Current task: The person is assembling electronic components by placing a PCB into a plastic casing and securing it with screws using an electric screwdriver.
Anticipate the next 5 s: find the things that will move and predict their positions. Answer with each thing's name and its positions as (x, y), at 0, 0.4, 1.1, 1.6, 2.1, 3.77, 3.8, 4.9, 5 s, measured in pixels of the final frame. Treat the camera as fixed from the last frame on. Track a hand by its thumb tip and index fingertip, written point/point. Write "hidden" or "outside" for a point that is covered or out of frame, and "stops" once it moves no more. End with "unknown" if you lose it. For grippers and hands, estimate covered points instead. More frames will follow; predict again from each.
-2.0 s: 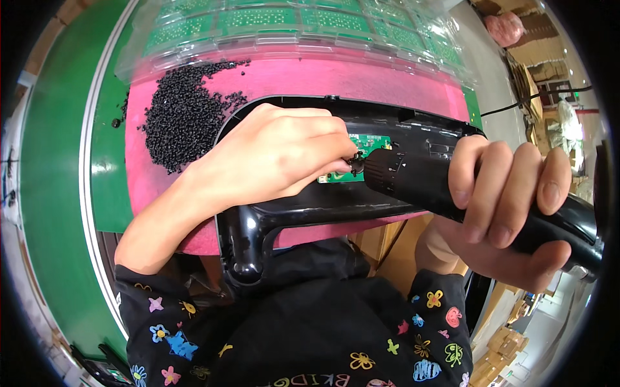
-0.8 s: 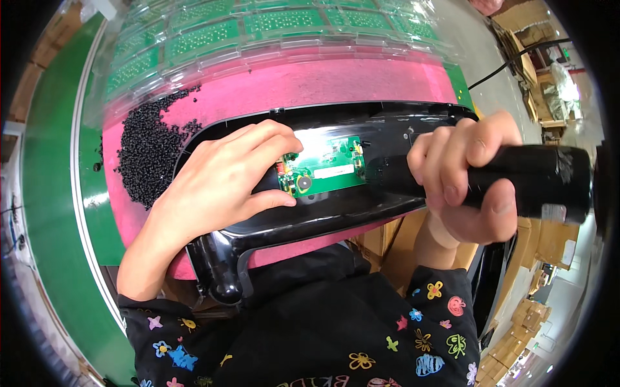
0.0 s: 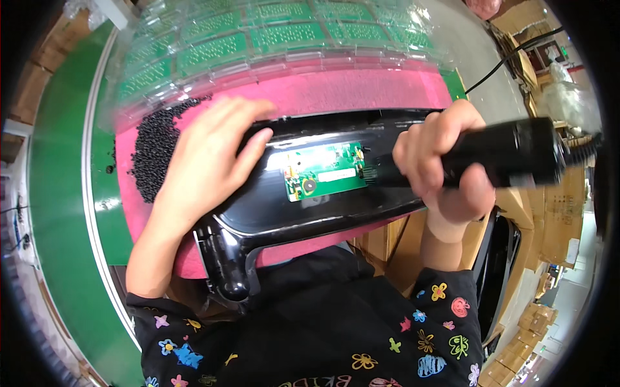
black electric screwdriver: (470, 158) (430, 71) stops
black plastic casing: (325, 179) (330, 203) (56, 176) hidden hidden (65, 277) stops
green circuit board: (325, 171) (330, 194) (20, 173) hidden hidden (69, 285) stops
black plastic casing: hidden hidden (516, 295) (516, 295) (500, 284) (328, 195) (325, 194) (314, 166) (314, 166)
green circuit board: hidden hidden hidden hidden hidden outside outside (311, 148) (304, 161)
left hand: (264, 137)/(267, 112) (275, 176)/(261, 165) (46, 255)/(45, 251) (36, 241)/(35, 235) (28, 206)/(24, 173) (271, 158)/(270, 142) (271, 158)/(269, 143) (265, 181)/(285, 107) (263, 198)/(283, 124)
right hand: (477, 154)/(440, 120) (484, 105)/(470, 82) (564, 188)/(585, 215) (487, 217)/(510, 204) (498, 266)/(508, 259) outside outside (369, 173)/(378, 122) (361, 208)/(367, 139)

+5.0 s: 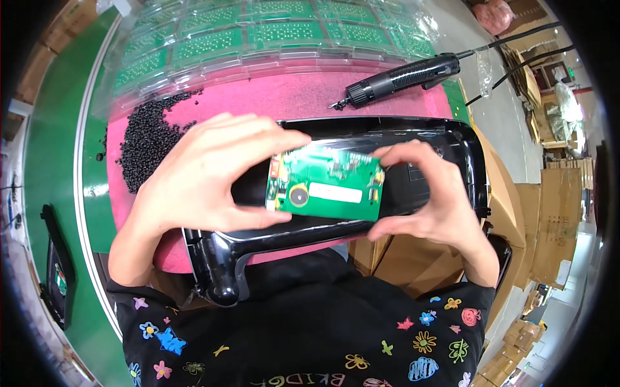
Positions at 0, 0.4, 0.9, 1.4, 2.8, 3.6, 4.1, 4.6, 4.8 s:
black electric screwdriver: (400, 80) (400, 80) (400, 80) (400, 80) (436, 50) (394, 136) (394, 143) (341, 79) (334, 71)
green circuit board: (325, 182) (320, 183) (313, 176) (312, 174) (307, 165) stops
left hand: (274, 213)/(302, 138) (277, 219)/(296, 153) (272, 207)/(289, 146) (269, 206)/(287, 147) (198, 94)/(198, 86) (253, 128)/(266, 122) (266, 154)/(280, 143) (265, 156)/(269, 136) (259, 157)/(267, 136)
right hand: (373, 229)/(386, 160) (362, 211)/(367, 160) (356, 195)/(358, 147) (355, 195)/(355, 145) (524, 42)/outside (583, 280)/(564, 156) (569, 257)/(543, 156) (578, 228)/(499, 73) (570, 220)/(471, 61)

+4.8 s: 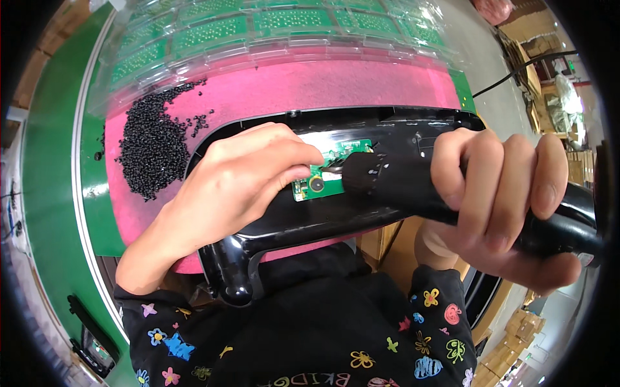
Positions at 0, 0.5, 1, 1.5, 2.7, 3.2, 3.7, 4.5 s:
black electric screwdriver: (455, 193) (485, 144) (467, 138) (429, 172) (404, 136) (384, 129) (433, 211) (492, 193)
left hand: (300, 176)/(312, 158) (275, 182)/(307, 165) (276, 180)/(307, 164) (293, 160)/(304, 122) (211, 158)/(209, 145) (216, 152)/(216, 140) (284, 184)/(286, 169) (292, 235)/(316, 220)
right hand: (545, 303)/(538, 199) (550, 164)/(479, 107) (535, 192)/(453, 111) (569, 259)/(539, 154) (387, 203)/(333, 96) (330, 213)/(296, 95) (547, 337)/(558, 243) (548, 256)/(501, 168)

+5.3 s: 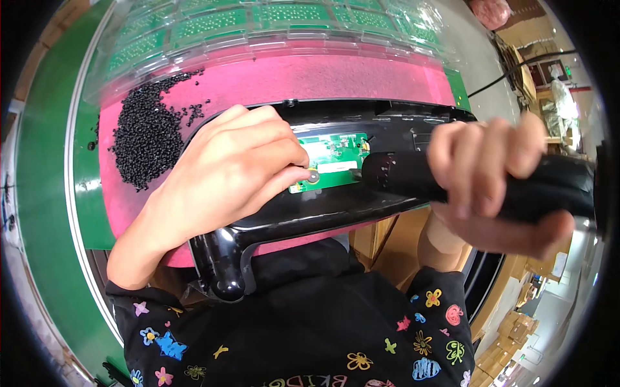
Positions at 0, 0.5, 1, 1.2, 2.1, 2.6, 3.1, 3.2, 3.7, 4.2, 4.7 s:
black electric screwdriver: (475, 181) (447, 191) (442, 176) (433, 190) (398, 76) stops
black plastic casing: (329, 169) (329, 169) (329, 169) (329, 169) (322, 186) (54, 151) hidden hidden hidden (22, 272) (22, 272)
green circuit board: (329, 163) (329, 163) (329, 163) (329, 163) (323, 179) (27, 127) hidden hidden hidden (24, 280) (24, 280)
black plastic casing: hidden hidden hidden hidden hidden (474, 273) (454, 257) (454, 256) (524, 282) (407, 242) (330, 211)
left hand: (294, 175)/(295, 163) (285, 177)/(290, 156) (284, 149)/(287, 137) (281, 141)/(284, 126) (264, 146)/(245, 142) (27, 201)/(28, 193) (15, 225)/(18, 216) (14, 219)/(16, 212) (13, 182)/(12, 168) (296, 205)/(319, 121) (230, 152)/(232, 126)
right hand: (568, 246)/(522, 156) (564, 319)/(561, 191) (517, 275)/(416, 147) (443, 322)/(370, 183) (488, 114)/(479, 78) (537, 205)/(552, 206) (454, 240)/(472, 223) (456, 243)/(472, 229) (544, 290)/(553, 285) (399, 180)/(409, 159) outside

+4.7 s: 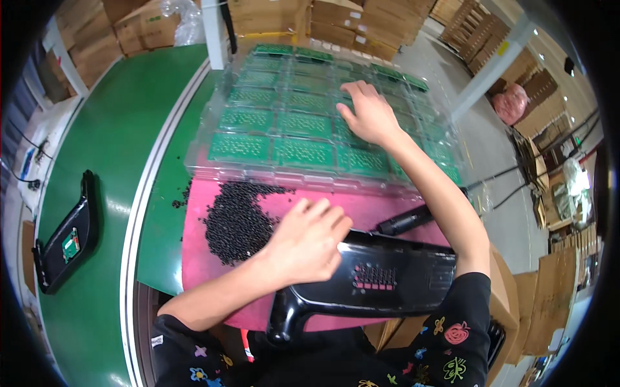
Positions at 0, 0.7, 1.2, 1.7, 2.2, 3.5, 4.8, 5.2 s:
black electric screwdriver: (412, 219) (412, 219) (412, 219) (412, 219) (412, 219) (412, 219) (402, 166) (406, 237)
black plastic casing: (373, 276) (365, 278) (335, 264) stops
green circuit board: (314, 55) (313, 46) (370, 214) (358, 274) (342, 263) (341, 264) (331, 254) (331, 254)
left hand: (329, 241)/(335, 229) (331, 246)/(330, 227) (312, 213)/(338, 174) (311, 282)/(336, 244) (304, 278)/(319, 242) (307, 280)/(323, 243) (288, 194)/(285, 190) (310, 244)/(314, 235)
right hand: (339, 107)/(343, 92) (328, 65)/(320, 47) (397, 192)/(394, 168) (380, 302)/(400, 265) (365, 283)/(376, 252) (368, 284)/(377, 251) (395, 144)/(389, 140) (494, 232)/(457, 201)

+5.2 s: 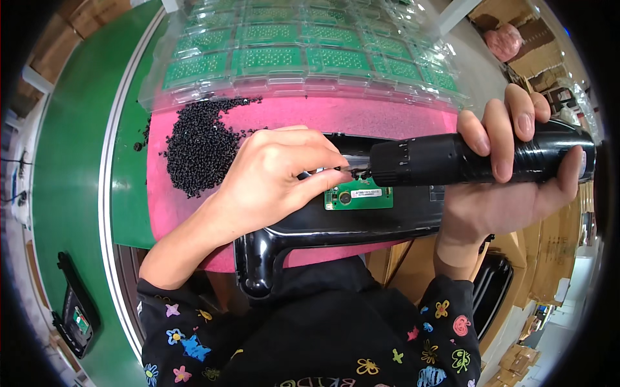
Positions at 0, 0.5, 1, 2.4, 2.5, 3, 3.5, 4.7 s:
black electric screwdriver: (470, 158) (468, 143) (483, 162) (465, 153) (461, 164) (455, 163) (433, 126) (412, 101)
left hand: (334, 177)/(338, 164) (337, 175)/(337, 155) (333, 169)/(337, 156) (332, 189)/(334, 180) (335, 185)/(336, 175) (337, 178)/(339, 168) (324, 148)/(311, 148) (321, 160)/(317, 153)
right hand: (579, 158)/(542, 112) (547, 131)/(507, 96) (552, 163)/(510, 116) (524, 161)/(480, 126) (547, 197)/(517, 151) (555, 213)/(531, 155) (480, 125)/(421, 104) (406, 122)/(359, 108)

